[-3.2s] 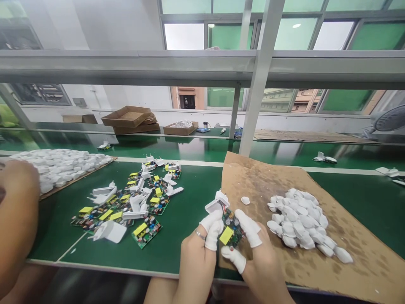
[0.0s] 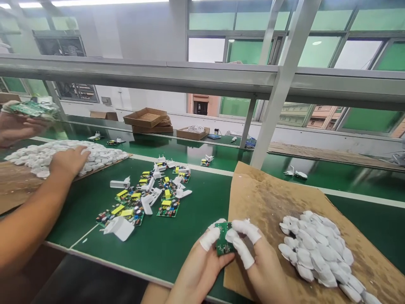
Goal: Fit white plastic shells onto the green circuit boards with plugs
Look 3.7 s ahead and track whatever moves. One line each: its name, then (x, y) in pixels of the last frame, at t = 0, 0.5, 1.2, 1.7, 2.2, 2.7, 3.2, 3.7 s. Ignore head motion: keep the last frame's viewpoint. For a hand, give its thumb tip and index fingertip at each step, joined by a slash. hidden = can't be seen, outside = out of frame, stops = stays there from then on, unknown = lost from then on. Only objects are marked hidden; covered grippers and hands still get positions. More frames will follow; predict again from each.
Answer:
green circuit board with white plug: (225, 238) (223, 236) (226, 241) (229, 246) (236, 249) (232, 248) (233, 248) (231, 242)
left hand: (219, 228)/(224, 221) (226, 229)/(228, 223) (232, 237)/(226, 225) (234, 242)/(229, 231) (240, 250)/(239, 238) (233, 241)/(236, 232) (246, 260)/(233, 232) (238, 256)/(210, 221)
right hand: (235, 238)/(231, 226) (232, 246)/(228, 239) (259, 270)/(252, 245) (235, 256)/(229, 245) (237, 246)/(229, 233) (232, 251)/(228, 237) (238, 241)/(230, 242) (234, 242)/(230, 228)

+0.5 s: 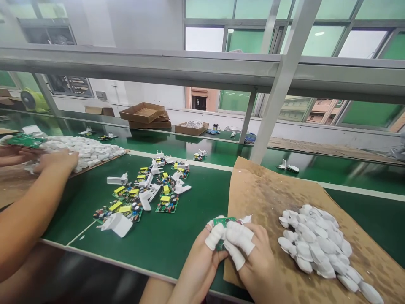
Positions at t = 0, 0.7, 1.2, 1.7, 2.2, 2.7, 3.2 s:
green circuit board with white plug: (223, 231) (226, 236) (229, 241) (236, 244) (233, 243) (233, 243) (231, 237)
left hand: (226, 224)/(228, 218) (232, 232)/(226, 221) (235, 238)/(230, 226) (241, 245)/(240, 233) (233, 236)/(237, 227) (246, 255)/(233, 227) (239, 251)/(210, 216)
right hand: (233, 241)/(228, 234) (259, 265)/(252, 240) (235, 251)/(229, 239) (237, 241)/(229, 228) (232, 246)/(228, 232) (238, 236)/(230, 237) (234, 237)/(230, 223)

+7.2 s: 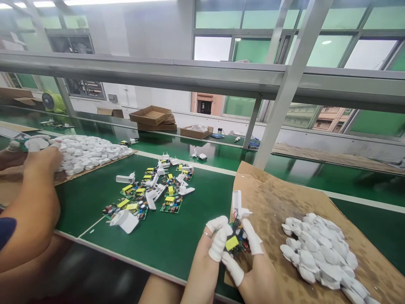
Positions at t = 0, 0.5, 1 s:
green circuit board with white plug: (236, 241) (236, 254) (240, 252)
left hand: (226, 228)/(226, 220) (229, 241)/(231, 225) (229, 246)/(235, 236)
right hand: (231, 250)/(248, 219) (236, 268)/(246, 230) (236, 270)/(243, 226)

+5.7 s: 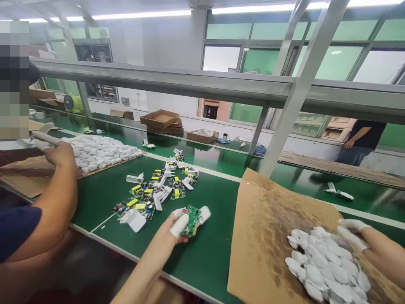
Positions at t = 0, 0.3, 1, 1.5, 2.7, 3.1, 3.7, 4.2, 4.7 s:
green circuit board with white plug: (190, 220) (230, 236) (233, 242) (236, 249) (239, 249) (241, 249) (244, 255) (225, 232) (225, 234)
left hand: (192, 218)/(193, 213) (228, 250)/(231, 222) (242, 240)/(230, 228) (239, 245)/(234, 232) (238, 240)/(241, 233) (250, 253)/(240, 232) (249, 277)/(240, 231) (229, 231)/(228, 226) (224, 230)/(227, 225)

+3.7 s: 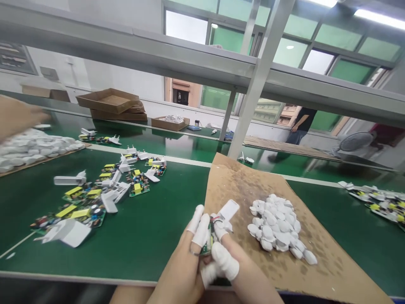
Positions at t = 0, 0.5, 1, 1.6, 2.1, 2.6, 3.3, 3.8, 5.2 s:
green circuit board with white plug: (209, 239) (189, 222) (190, 224) (191, 226) (195, 236) (195, 235) (196, 235) (216, 250) (189, 256)
small white oval piece: hidden hidden (257, 214) (211, 260) (221, 202) (204, 220) hidden hidden hidden
left hand: (214, 258)/(207, 217) (195, 220)/(194, 215) (191, 220)/(194, 214) (203, 224)/(200, 217) (210, 239)/(204, 224) (206, 239)/(199, 213) (205, 237)/(194, 215) (208, 258)/(210, 230) (178, 251)/(189, 238)
right hand: (212, 245)/(203, 222) (252, 231)/(251, 224) (262, 224)/(264, 228) (223, 259)/(213, 256) (221, 205)/(222, 198) (209, 221)/(205, 214) (214, 240)/(206, 221) (208, 271)/(217, 226) (193, 277)/(201, 223)

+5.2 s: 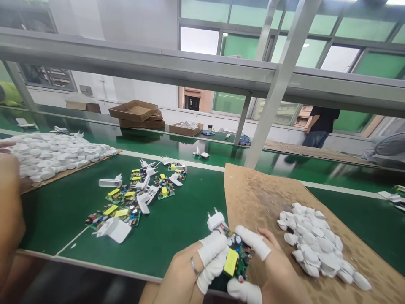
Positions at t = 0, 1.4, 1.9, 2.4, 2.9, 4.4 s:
green circuit board with white plug: (236, 258) (189, 151) stops
green circuit board with white plug: (178, 171) (178, 171) (177, 172) (196, 212) (202, 233) (244, 244)
right hand: (229, 281)/(233, 227) (211, 215)/(209, 193) (182, 182)/(179, 171) (204, 216)/(199, 211) (294, 225)/(278, 212) (325, 254)/(309, 256)

